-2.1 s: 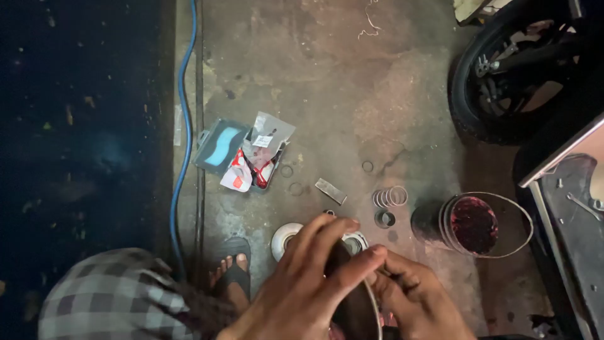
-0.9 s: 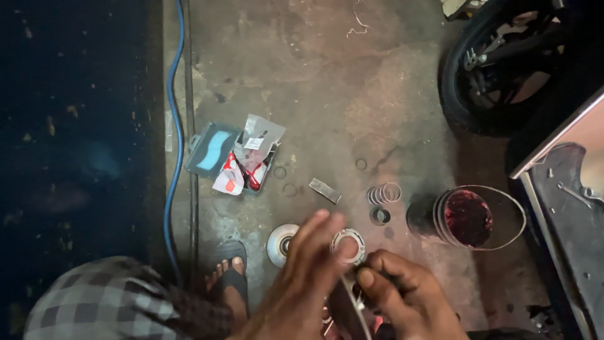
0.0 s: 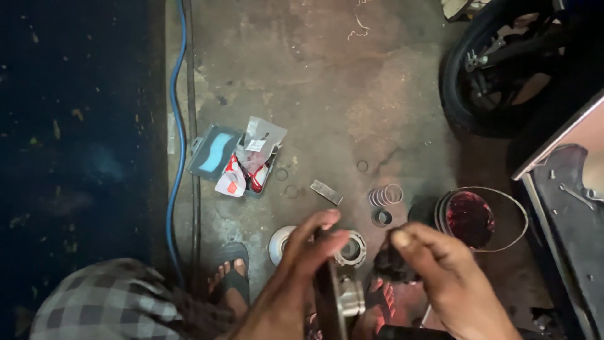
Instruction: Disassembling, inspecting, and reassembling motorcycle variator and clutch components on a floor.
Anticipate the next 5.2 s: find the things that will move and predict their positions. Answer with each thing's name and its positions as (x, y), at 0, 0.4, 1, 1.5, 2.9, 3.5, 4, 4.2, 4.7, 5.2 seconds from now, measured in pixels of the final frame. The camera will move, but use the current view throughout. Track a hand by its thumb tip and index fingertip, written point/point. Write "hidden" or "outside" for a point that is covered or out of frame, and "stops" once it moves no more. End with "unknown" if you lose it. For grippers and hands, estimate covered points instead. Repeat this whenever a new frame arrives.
round metal pulley disc with hub: (334, 298) (335, 289) (329, 274) (334, 278) (331, 283) (336, 285) (335, 278) (331, 276) (331, 283) (347, 310)
small black rag: (393, 262) (397, 260) (381, 284) (391, 295) (360, 260) (371, 265) (380, 269) (373, 262) (373, 266) (399, 255)
left hand: (356, 320)/(339, 236) (368, 320)/(330, 219) (353, 329)/(312, 207) (359, 321)/(309, 206) (353, 284)/(297, 222) (342, 266)/(317, 223) (332, 301)/(314, 219) (335, 300)/(307, 213) (297, 274)/(325, 224) (281, 244)/(356, 241)
right hand: (402, 246)/(397, 253) (414, 282)/(425, 260) (392, 296)/(392, 280) (378, 300)/(390, 290) (358, 284)/(366, 271) (361, 285)/(373, 273) (366, 307)/(374, 293) (360, 297)/(366, 279) (364, 313)/(366, 294) (394, 292)/(389, 277)

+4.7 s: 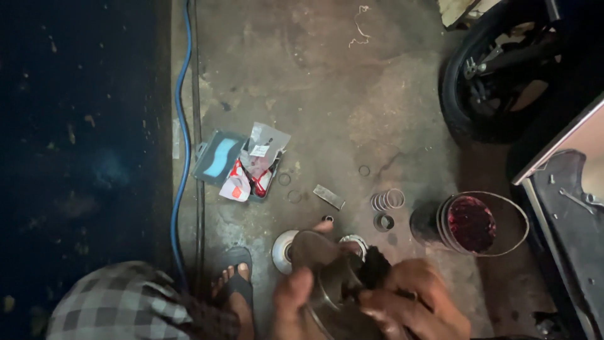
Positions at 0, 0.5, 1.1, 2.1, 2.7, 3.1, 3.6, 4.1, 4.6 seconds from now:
round metal pulley disc with hub: (332, 285) (348, 310) (368, 302) (349, 326) (300, 282) (300, 280) (300, 280) (304, 290) (264, 278)
small black rag: (374, 268) (399, 257) hidden hidden (393, 285) (388, 274) (390, 267) (396, 258) (375, 200)
left hand: (299, 276)/(327, 227) (284, 245)/(357, 243) (372, 322)/(387, 295) (346, 310)/(369, 273) (287, 270)/(296, 205) (273, 251)/(300, 215) (257, 247)/(307, 216) (255, 263)/(326, 219) (195, 266)/(278, 192)
right hand: (365, 315)/(367, 295) (395, 294)/(389, 279) (391, 330)/(384, 319) (366, 320)/(355, 302) (419, 274)/(405, 263) (416, 267)/(408, 254) (418, 263)/(413, 252) (424, 257)/(426, 247) (408, 224)/(410, 212)

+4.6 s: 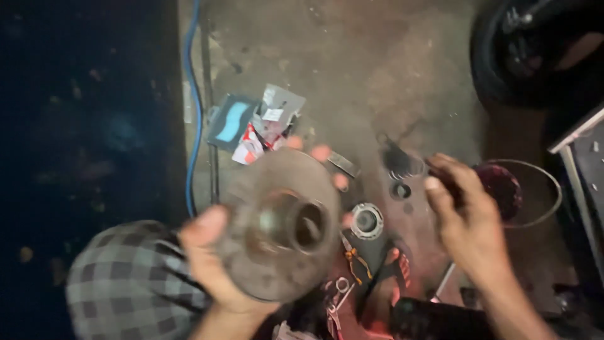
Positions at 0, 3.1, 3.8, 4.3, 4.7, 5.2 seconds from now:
round metal pulley disc with hub: (281, 224) (302, 215) (315, 222) (317, 222) (317, 223) (321, 226)
small black rag: (396, 158) (346, 138) stops
left hand: (213, 206)/(295, 141) (216, 180)/(324, 131) (252, 177)/(338, 155) (256, 175)/(340, 156) (259, 176)/(340, 161) (268, 177)/(343, 170)
right hand: (430, 184)/(433, 172) (321, 303)/(321, 307) (390, 260)/(374, 231) (372, 244)/(364, 222) (373, 250)/(366, 226) (372, 251)/(365, 227)

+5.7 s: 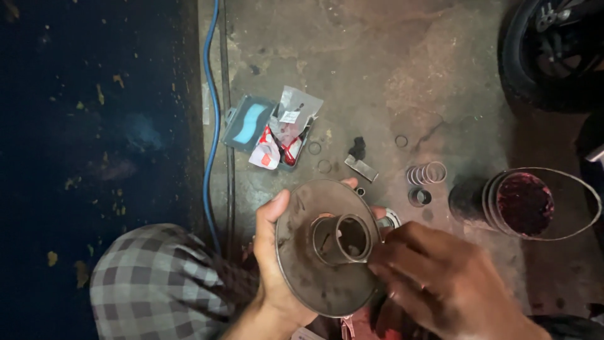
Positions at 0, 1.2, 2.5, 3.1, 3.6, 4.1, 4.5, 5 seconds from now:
round metal pulley disc with hub: (331, 245) (326, 240) (327, 246) (325, 241) (326, 239) (319, 235) (335, 246) (324, 244)
thin metal file: (365, 262) hidden hidden hidden (336, 269) (346, 281) (342, 278) (337, 276)
left hand: (277, 192)/(354, 185) (266, 212)/(326, 174) (274, 236)/(324, 173) (265, 229)/(316, 172) (275, 232)/(315, 174) (243, 224)/(306, 160) (262, 214)/(342, 165) (251, 207)/(348, 166)
right hand: (385, 278)/(376, 254) (378, 271)/(370, 247) (370, 279)/(367, 251) (364, 273)/(366, 257) (349, 286)/(347, 266) (358, 292)/(355, 273) (367, 292)/(360, 274) (379, 307)/(350, 278)

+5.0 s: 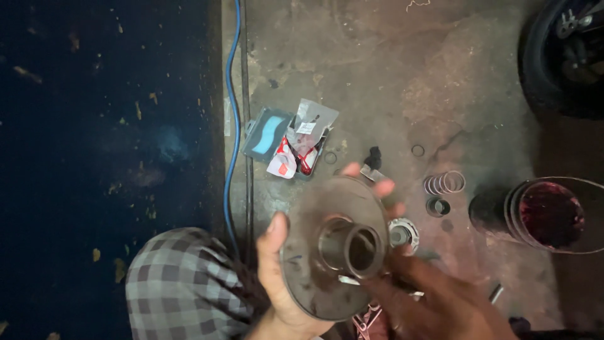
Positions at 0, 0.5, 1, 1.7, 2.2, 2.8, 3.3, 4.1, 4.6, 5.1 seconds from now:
thin metal file: (352, 280) (348, 284) (333, 279) (330, 282) (327, 282) (330, 283) (326, 274) (329, 282) (327, 276) (324, 277)
left hand: (267, 211)/(360, 172) (293, 257)/(340, 176) (295, 266)/(323, 170) (294, 266)/(316, 170) (304, 266)/(319, 171) (309, 270)/(323, 171) (311, 269)/(329, 175) (295, 264)/(323, 170) (300, 261)/(330, 169) (300, 261)/(331, 170)
right hand: (394, 313)/(365, 282) (377, 318)/(365, 289) (365, 312)/(351, 287) (366, 309)/(345, 285) (358, 306)/(347, 282) (364, 300)/(349, 281) (356, 299)/(341, 280) (355, 299)/(344, 278) (357, 299)/(344, 275) (356, 302)/(343, 281)

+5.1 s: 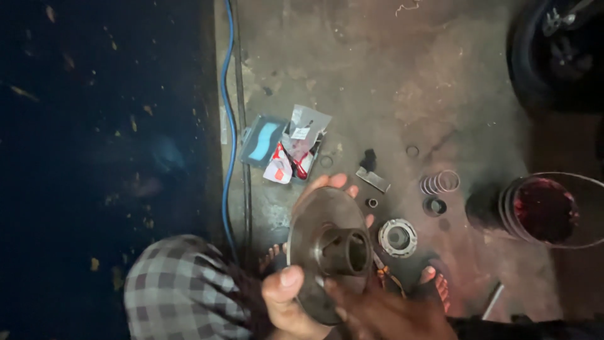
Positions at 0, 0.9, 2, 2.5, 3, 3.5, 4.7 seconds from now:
left hand: (292, 265)/(322, 176) (293, 270)/(321, 176) (298, 262)/(321, 180) (309, 257)/(325, 182) (308, 253)/(317, 183) (290, 249)/(324, 185) (249, 228)/(344, 180)
right hand: (354, 305)/(339, 285) (351, 304)/(335, 281) (359, 312)/(339, 287) (354, 304)/(340, 285) (348, 309)/(334, 288) (349, 300)/(340, 274) (455, 278)/(435, 256)

